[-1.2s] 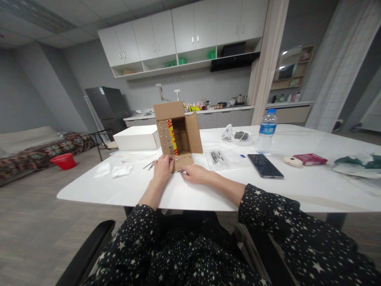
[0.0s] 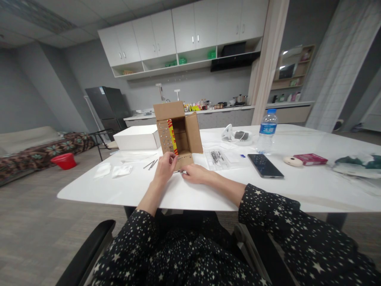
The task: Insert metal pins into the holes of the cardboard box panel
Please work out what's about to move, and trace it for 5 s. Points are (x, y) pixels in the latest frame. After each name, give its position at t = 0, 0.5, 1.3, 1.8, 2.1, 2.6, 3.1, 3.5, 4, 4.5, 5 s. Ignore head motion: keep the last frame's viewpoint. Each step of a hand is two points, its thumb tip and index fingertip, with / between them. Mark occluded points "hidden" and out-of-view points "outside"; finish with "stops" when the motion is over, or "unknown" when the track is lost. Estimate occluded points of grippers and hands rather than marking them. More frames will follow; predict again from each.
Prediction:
left hand: (176, 158)/(175, 158) (178, 167)/(181, 167) (179, 170)/(181, 170) (177, 164)/(179, 158) (178, 164)/(180, 158) (177, 162)/(179, 160) (175, 161)/(176, 160) (175, 159)/(175, 159) (176, 159)/(176, 159) (175, 156)/(176, 154) (180, 160)/(181, 160)

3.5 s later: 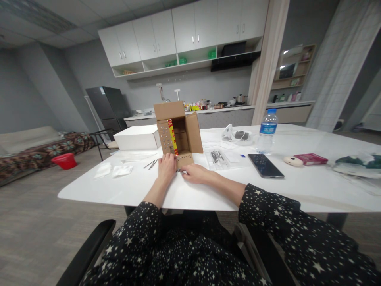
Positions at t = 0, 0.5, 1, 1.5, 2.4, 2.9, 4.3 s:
left hand: (175, 159)/(175, 159) (176, 159)/(177, 159) (175, 156)/(176, 154) (180, 159)/(181, 159) (178, 162)/(181, 160) (178, 162)/(181, 160) (179, 165)/(181, 166)

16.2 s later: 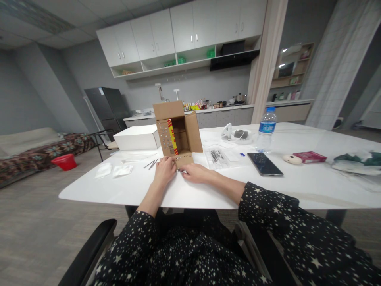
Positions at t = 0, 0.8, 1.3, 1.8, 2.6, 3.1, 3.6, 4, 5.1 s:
right hand: (184, 174)/(181, 174) (184, 174)/(181, 174) (184, 174)/(181, 174) (184, 174)/(181, 174) (184, 173)/(182, 175) (181, 174)/(184, 178) (183, 173)/(188, 178) (184, 172)/(190, 175) (183, 177)/(185, 183)

